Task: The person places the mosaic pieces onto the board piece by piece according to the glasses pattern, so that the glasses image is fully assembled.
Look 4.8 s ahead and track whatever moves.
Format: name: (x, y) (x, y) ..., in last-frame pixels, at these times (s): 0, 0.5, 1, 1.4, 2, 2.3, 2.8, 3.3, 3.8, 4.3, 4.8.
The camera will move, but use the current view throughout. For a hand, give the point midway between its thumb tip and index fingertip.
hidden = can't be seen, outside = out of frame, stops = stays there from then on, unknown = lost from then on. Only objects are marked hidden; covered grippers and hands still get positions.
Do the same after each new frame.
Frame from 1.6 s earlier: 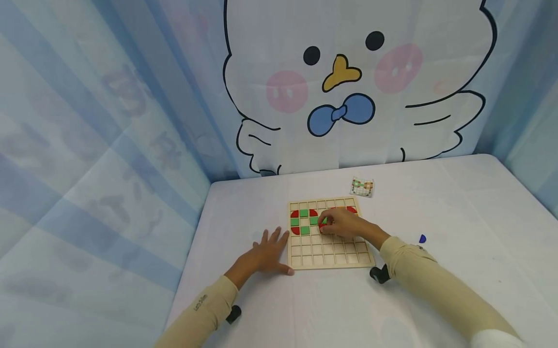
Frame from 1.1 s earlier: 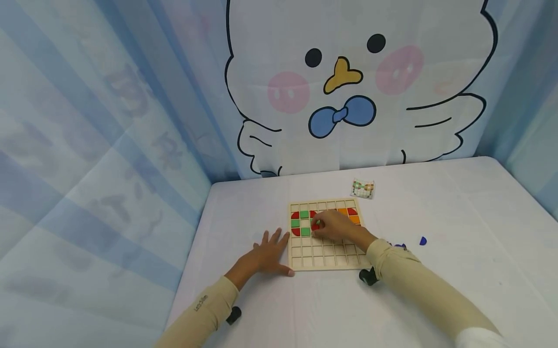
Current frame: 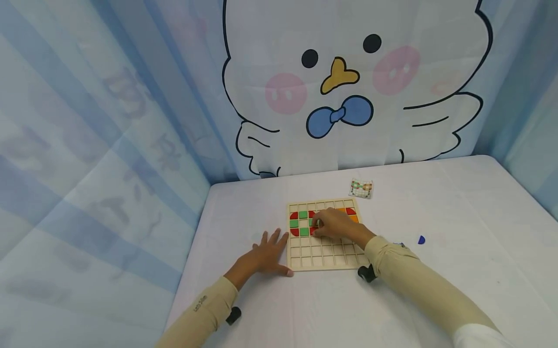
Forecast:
blue semicircle mosaic piece: (421, 240) (421, 240) (421, 240) (422, 239) (422, 237) (423, 237) (421, 236) (415, 236) (401, 233) (372, 231) (359, 233)
right hand: (314, 231) (314, 230) (326, 227) (376, 224) (416, 236) (420, 237) (418, 239) (410, 238) (395, 236) (370, 233) (359, 235)

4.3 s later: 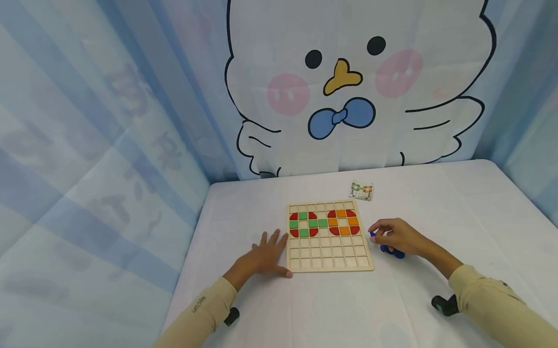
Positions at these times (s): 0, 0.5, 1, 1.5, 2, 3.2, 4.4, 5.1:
blue semicircle mosaic piece: (372, 234) (359, 235) (355, 237) stops
blue semicircle mosaic piece: (384, 248) hidden hidden hidden hidden (384, 246) (384, 241) (362, 247)
right hand: (370, 235) (358, 238) (353, 240) (354, 240) (356, 240) (380, 247) (381, 244) (360, 249)

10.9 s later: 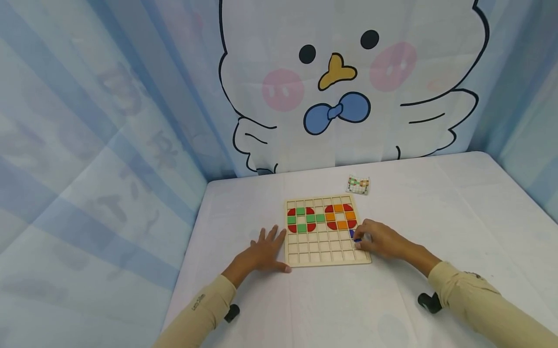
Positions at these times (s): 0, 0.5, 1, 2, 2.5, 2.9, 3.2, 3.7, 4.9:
blue semicircle mosaic piece: hidden hidden hidden (386, 247) (386, 247) (387, 246) (384, 244) (382, 243) (348, 250)
right hand: (356, 244) (361, 242) (360, 245) (386, 227) (385, 244) (384, 248) (382, 247) (377, 247) (344, 253)

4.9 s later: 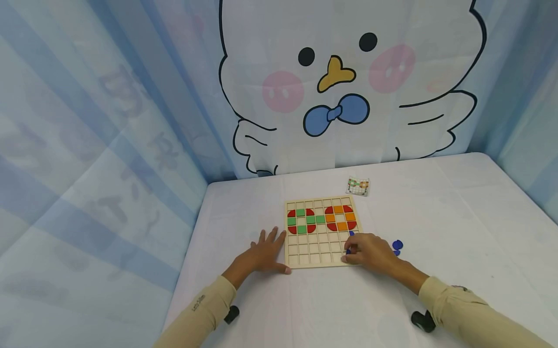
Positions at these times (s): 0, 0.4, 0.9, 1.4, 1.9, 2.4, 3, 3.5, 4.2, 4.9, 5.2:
right hand: (344, 255) (349, 256) (350, 257) (350, 257) (350, 256) (349, 257) (355, 254) (390, 233) (391, 245) stops

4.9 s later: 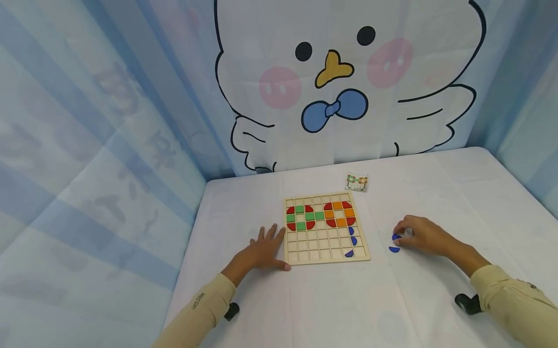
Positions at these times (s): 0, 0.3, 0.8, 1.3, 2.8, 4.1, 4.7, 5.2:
blue semicircle mosaic piece: (396, 237) (393, 236) (390, 233) (385, 233) (293, 234) stops
right hand: (393, 239) (392, 240) (385, 237) (378, 235) (292, 236) (292, 235) (292, 236) (319, 228)

